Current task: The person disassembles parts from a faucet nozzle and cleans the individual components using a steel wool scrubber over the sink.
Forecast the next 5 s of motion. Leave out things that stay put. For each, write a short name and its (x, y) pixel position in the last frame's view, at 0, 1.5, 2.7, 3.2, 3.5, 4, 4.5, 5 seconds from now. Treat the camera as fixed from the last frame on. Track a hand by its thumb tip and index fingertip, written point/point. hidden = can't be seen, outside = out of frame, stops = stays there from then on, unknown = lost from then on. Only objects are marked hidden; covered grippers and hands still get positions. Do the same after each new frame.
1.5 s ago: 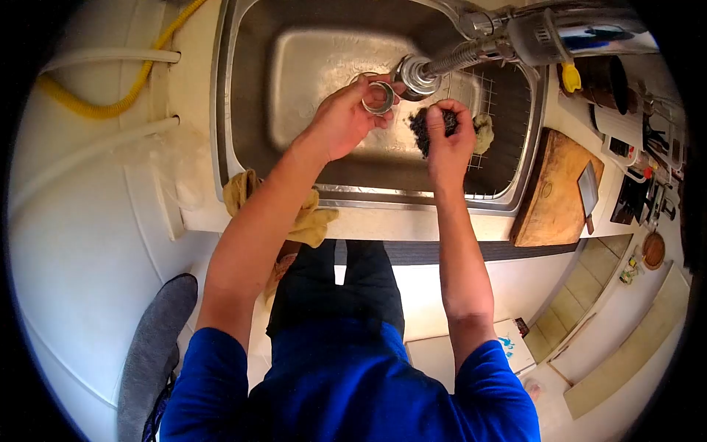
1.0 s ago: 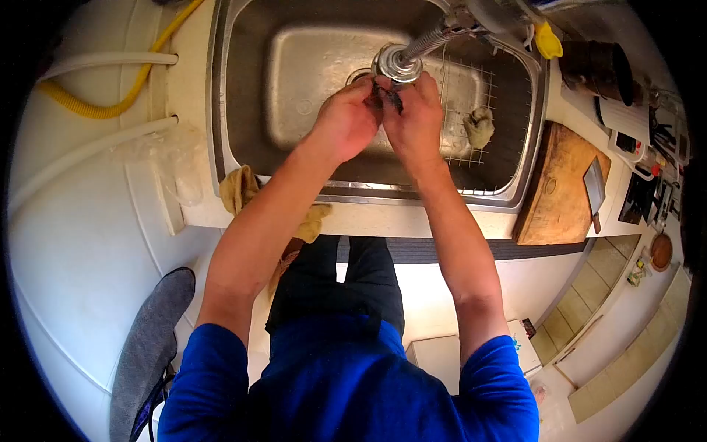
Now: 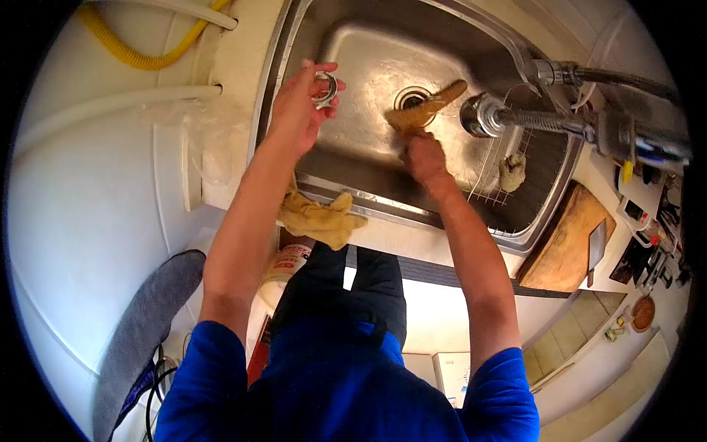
metal ring nut: (323, 88) (336, 101) stops
steel wool scrubber: (407, 152) hidden (462, 151) (460, 126) (456, 122) (465, 117) (465, 120) (449, 126)
left hand: (310, 64)/(335, 72) (374, 106)/(365, 88) (440, 111)/(443, 104) (439, 118)/(444, 119) (434, 99)/(448, 100) (441, 101)/(461, 108) (432, 97)/(452, 102) (434, 91)/(450, 107)
right hand: (405, 156)/(404, 139) (434, 134)/(440, 122) (454, 151)/(462, 141) (460, 125)/(467, 118) (463, 123)/(467, 114) (454, 127)/(459, 116) (452, 126)/(460, 115) (445, 131)/(450, 119)

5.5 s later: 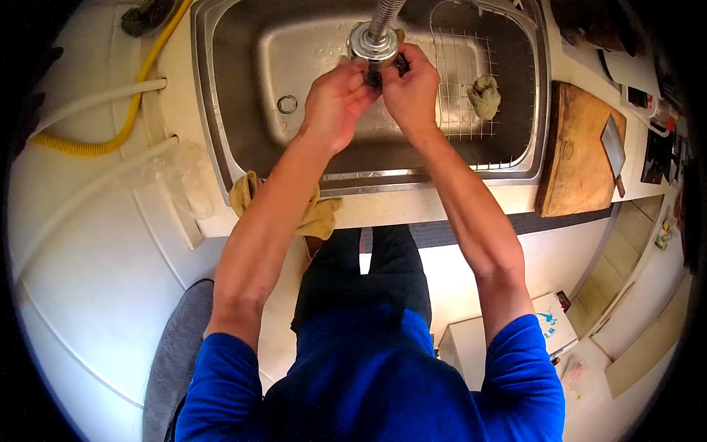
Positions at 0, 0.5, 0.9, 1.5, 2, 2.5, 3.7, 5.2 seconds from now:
steel wool scrubber: (392, 69) (400, 83) (396, 81) (393, 78) (391, 68) (396, 74) (389, 74) (404, 106)
left hand: (346, 59)/(369, 61) (360, 80)/(365, 69) (367, 88)/(366, 78) (369, 83)/(374, 76) (363, 83)/(370, 73) (375, 85)/(379, 71) (372, 87)/(382, 76) (365, 86)/(369, 76)
right hand: (383, 64)/(385, 48) (385, 84)/(392, 69) (381, 85)/(379, 75) (382, 76)/(384, 65) (370, 78)/(371, 68) (387, 67)/(386, 61) (375, 70)/(380, 62) (400, 80)/(402, 78)

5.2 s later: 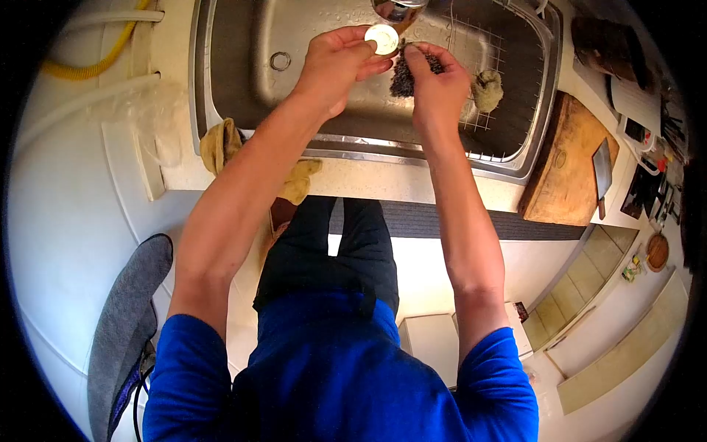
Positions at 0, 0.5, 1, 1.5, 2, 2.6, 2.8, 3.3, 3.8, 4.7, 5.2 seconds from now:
steel wool scrubber: (411, 73) (408, 67) (415, 47) (416, 48) (421, 44) (422, 35) (417, 40) (420, 36) (410, 38) (407, 64) (411, 46)
round metal filter disc: (381, 40) (384, 38) (377, 40) (374, 38) (393, 33) (394, 31) hidden hidden hidden (379, 50) (383, 44)
left hand: (375, 43)/(381, 36) (378, 40)/(384, 39) (377, 46)/(381, 32) (374, 46)/(378, 35) (398, 45)/(392, 34) (387, 43)/(400, 42) (389, 50)/(401, 51) (389, 48)/(399, 52) (389, 39)/(390, 39) (381, 53)/(382, 47) (381, 52)/(386, 44)
right hand: (413, 46)/(415, 45) (402, 37)/(406, 36) (400, 40)/(406, 32) (398, 39)/(401, 31) (402, 39)/(408, 32) (410, 27)/(413, 25) (403, 36)/(405, 32) (407, 27)/(410, 28) (407, 25)/(408, 24) (394, 40)/(396, 40) (392, 35)/(396, 31)

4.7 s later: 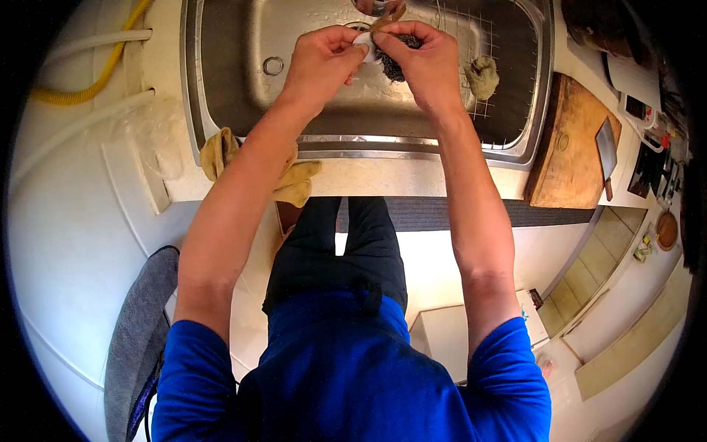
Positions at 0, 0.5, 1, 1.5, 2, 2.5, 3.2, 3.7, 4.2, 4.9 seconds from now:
steel wool scrubber: (395, 57) (397, 39) (397, 42) (419, 30) (419, 60) (414, 47) (405, 19) (397, 24) (407, 21) (409, 22)
round metal filter disc: (366, 46) (370, 40) (376, 36) (383, 33) (378, 43) (374, 36) (377, 31) (376, 27) stops
left hand: (368, 49)/(369, 43) (368, 48)/(373, 40) (378, 38)/(379, 30) (379, 41)/(376, 30) (380, 48)/(374, 37) (378, 39)/(378, 32) (375, 38)/(387, 41) (374, 41)/(386, 30) (373, 31)/(376, 32) (373, 34)/(384, 32)
right hand: (380, 35)/(383, 35) (378, 30)/(381, 26) (386, 31)/(388, 27) (404, 20)/(408, 17) (437, 33)/(429, 25) (395, 47)/(404, 32) (391, 15)/(398, 7) (394, 16)/(399, 8) (398, 12)/(405, 5) (387, 20)/(392, 12)

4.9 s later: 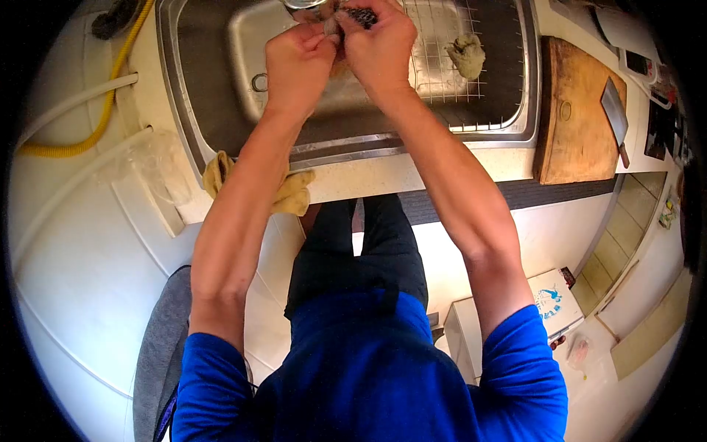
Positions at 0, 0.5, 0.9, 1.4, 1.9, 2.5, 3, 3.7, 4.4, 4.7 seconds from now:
steel wool scrubber: (359, 18) (374, 25) (369, 57) (366, 43) (346, 27) (342, 28) (364, 11) (361, 40) (352, 39) (351, 39)
round metal filter disc: (330, 28) (325, 31) (332, 44) (318, 39) hidden hidden (337, 37) (338, 45) (324, 36) (326, 35)
left hand: (330, 37)/(341, 33) (323, 38)/(327, 31) (329, 52)/(327, 45) (316, 45)/(318, 37) (323, 44)/(335, 37) (320, 43)/(326, 39) (330, 43)/(339, 35) (327, 49)/(335, 36) (318, 32)/(324, 29) (321, 33)/(326, 34)
right hand: (336, 21)/(339, 13) (354, 11)/(363, 9) (346, 44)/(351, 42) (348, 30)/(352, 29) (327, 29)/(331, 16) (323, 25)/(326, 13) (354, 10)/(355, 3) (345, 48)/(343, 27) (341, 43)/(339, 17) (337, 36)/(339, 18)

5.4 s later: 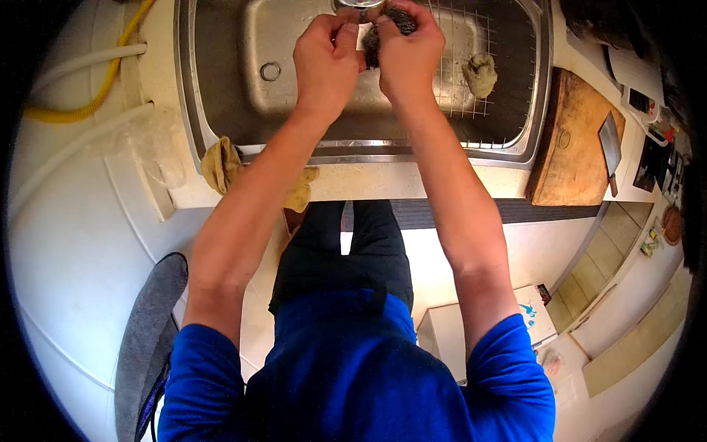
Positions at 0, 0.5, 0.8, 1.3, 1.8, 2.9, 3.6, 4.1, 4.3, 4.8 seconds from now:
steel wool scrubber: (389, 31) (388, 37) (389, 42) (388, 41) (390, 36) (382, 45) (377, 45) (381, 37) (382, 39) (388, 53)
right hand: (376, 14)/(386, 4) (370, 26)/(377, 15) (383, 25)/(390, 15) (373, 29)/(379, 20) (383, 19)/(391, 11) (379, 24)/(389, 12) (363, 38)/(376, 25) (365, 36)/(372, 15) (369, 27)/(374, 9) (391, 29)/(396, 15)

